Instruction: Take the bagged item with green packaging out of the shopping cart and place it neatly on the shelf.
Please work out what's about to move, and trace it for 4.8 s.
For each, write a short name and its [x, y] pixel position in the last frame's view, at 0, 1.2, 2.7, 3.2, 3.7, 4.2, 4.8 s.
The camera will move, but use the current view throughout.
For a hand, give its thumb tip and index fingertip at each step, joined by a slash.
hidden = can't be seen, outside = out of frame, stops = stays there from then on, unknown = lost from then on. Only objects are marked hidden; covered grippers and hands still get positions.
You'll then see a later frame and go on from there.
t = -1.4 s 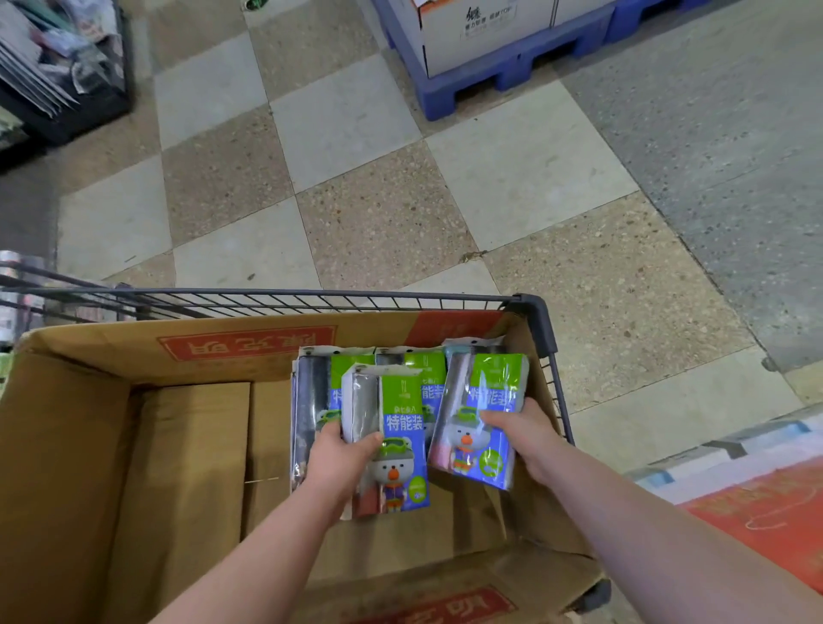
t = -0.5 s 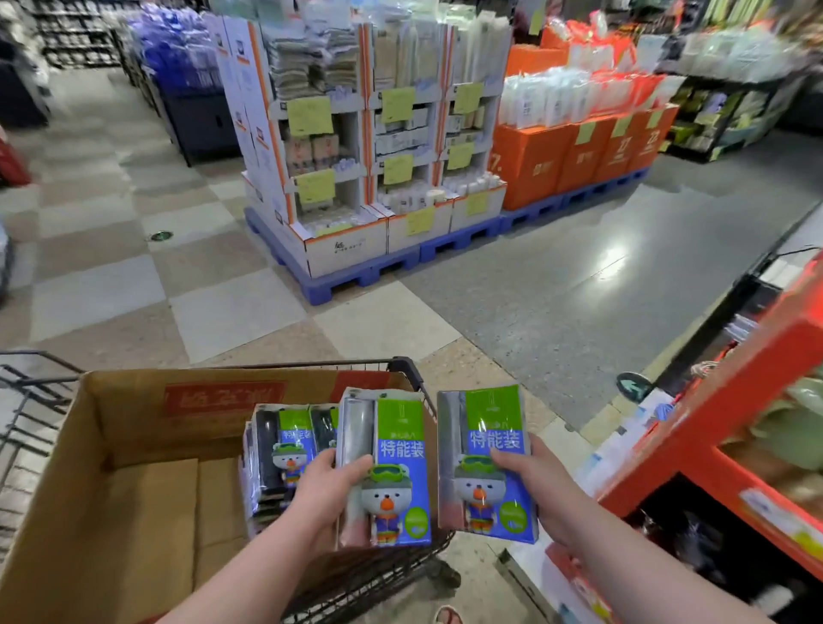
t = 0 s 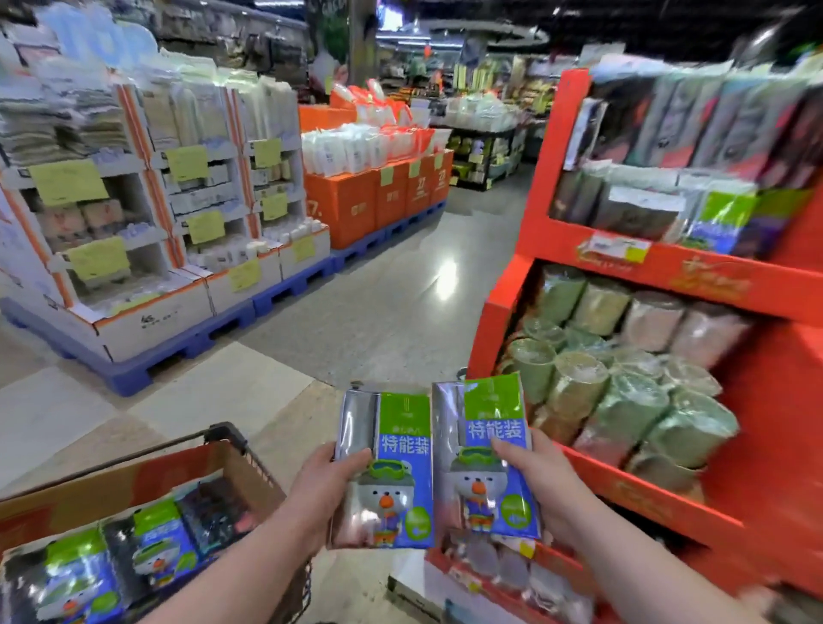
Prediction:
green and blue pack of silver trash bags: [485, 457] [754, 239] [712, 215] [704, 232] [700, 230] [718, 225] hidden
green and blue pack of silver trash bags: [383, 468] [634, 282] [629, 225] [643, 224] [640, 222] [672, 222] [734, 211]
left hand: [370, 457]/[370, 455] [624, 267]/[622, 270] [621, 213]/[620, 216] [633, 213]/[640, 211] [631, 211]/[638, 210] [661, 208]/[659, 212] [735, 200]/[723, 194]
right hand: [485, 444]/[482, 433] [767, 235]/[764, 226] [709, 235]/[733, 219] [704, 246]/[755, 229] [688, 255]/[718, 251] [708, 234]/[721, 240] [737, 207]/[732, 196]

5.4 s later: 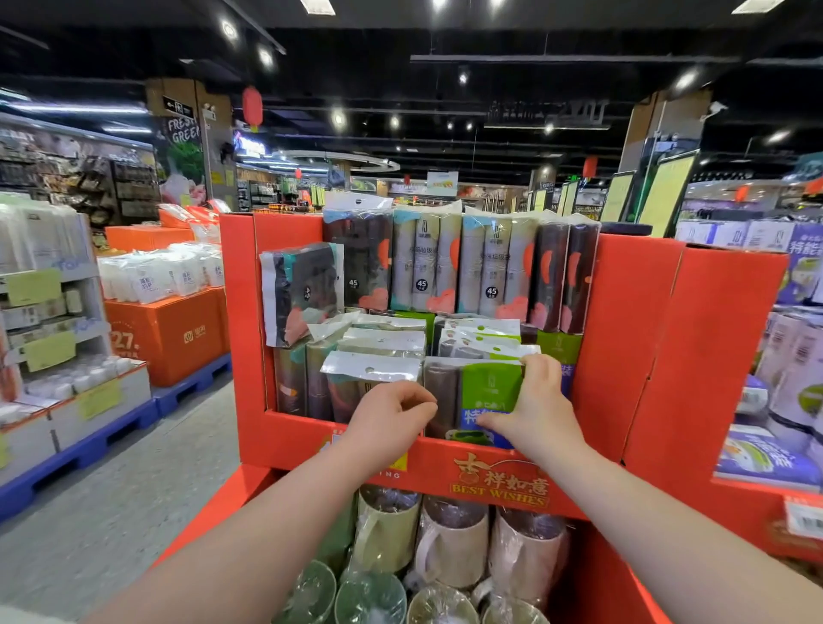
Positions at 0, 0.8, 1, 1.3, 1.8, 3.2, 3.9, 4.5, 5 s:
left hand: [429, 401]/[438, 404] [418, 424]/[423, 427] [410, 466]/[411, 466] [376, 589]/[363, 545] outside unknown
right hand: [473, 417]/[517, 359] [481, 430]/[505, 404] [501, 436]/[519, 400] outside/[422, 594] outside unknown

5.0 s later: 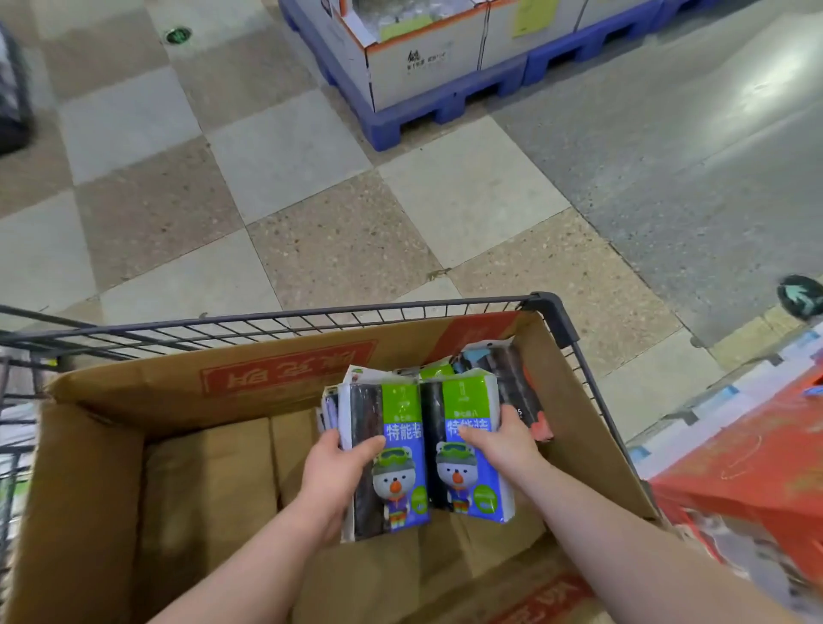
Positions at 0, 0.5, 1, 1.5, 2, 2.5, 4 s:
green and blue pack of black trash bags: [465, 445] [733, 557] hidden hidden hidden hidden hidden
green and blue pack of black trash bags: [385, 455] [588, 482] outside hidden hidden hidden hidden
left hand: [382, 441]/[372, 436] [624, 486]/[605, 469] outside unknown
right hand: [459, 431]/[480, 418] [755, 517]/[772, 524] unknown

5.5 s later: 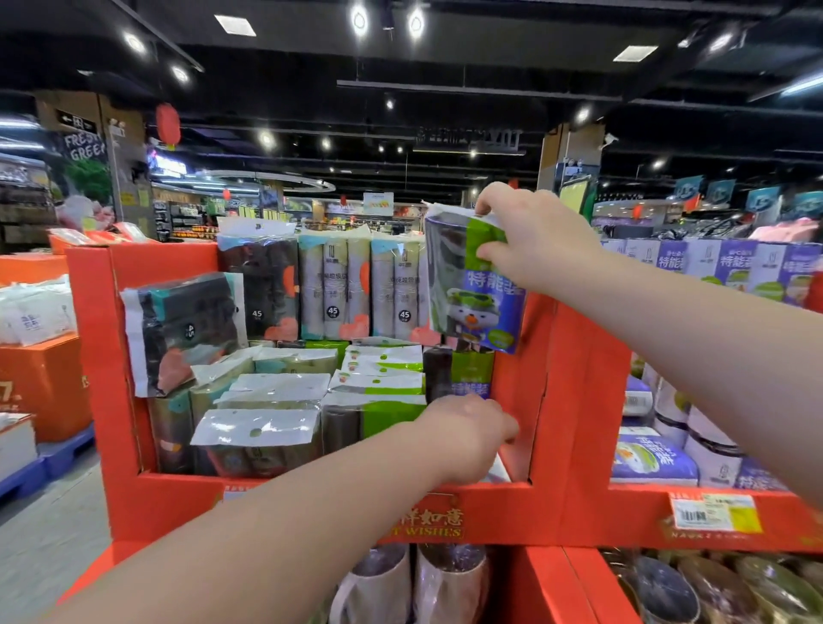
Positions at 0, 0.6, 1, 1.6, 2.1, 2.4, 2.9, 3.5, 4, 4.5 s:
green and blue pack of black trash bags: [494, 468] [486, 458] [485, 454] [468, 408] [460, 415] hidden hidden hidden hidden hidden
green and blue pack of black trash bags: [473, 280] [481, 277] [484, 272] [499, 235] [486, 314] [470, 383] [467, 416] [474, 425] [469, 421] [447, 422]
left hand: [480, 432]/[500, 423] [463, 481]/[470, 461] [452, 462]/[468, 457] [454, 387]/[463, 377] [433, 362]/[438, 351] [437, 346]/[441, 354] [458, 355]/[438, 340] [396, 441]/[406, 363] [398, 439]/[404, 363] [417, 432]/[422, 379]
right hand: [475, 241]/[478, 208] [485, 238]/[488, 206] [490, 233]/[490, 201] [506, 197]/[513, 164] [485, 261]/[474, 225] [485, 336]/[476, 324] [464, 404]/[463, 343] [477, 420]/[470, 388] [466, 398]/[451, 341] [454, 450]/[461, 423]

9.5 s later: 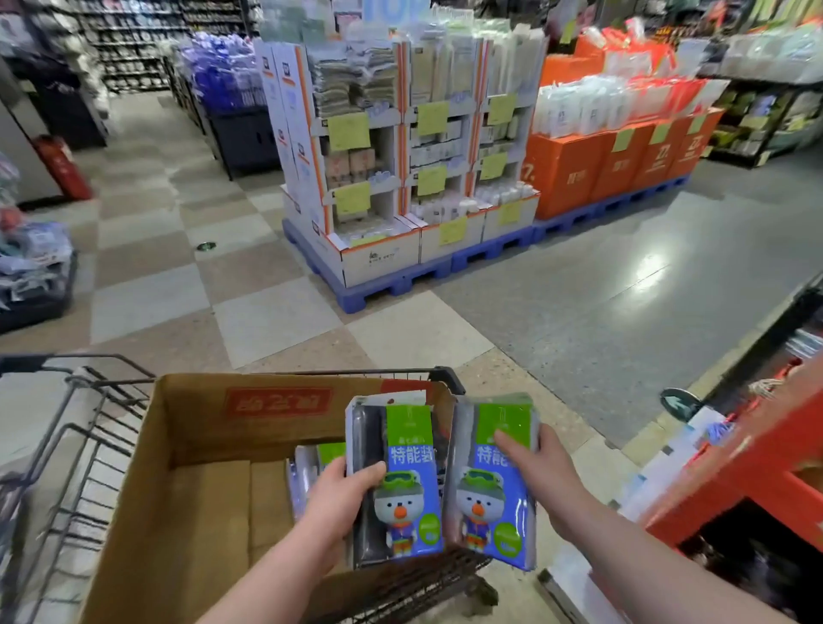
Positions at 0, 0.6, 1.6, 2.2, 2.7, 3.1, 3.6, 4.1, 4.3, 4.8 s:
green and blue pack of silver trash bags: [494, 480] outside hidden outside outside outside hidden hidden hidden hidden
green and blue pack of black trash bags: [395, 480] [731, 576] outside outside outside outside outside outside outside outside
left hand: [385, 463]/[381, 459] [735, 559]/[727, 546] outside outside outside outside outside outside outside outside
right hand: [490, 434]/[510, 433] outside unknown

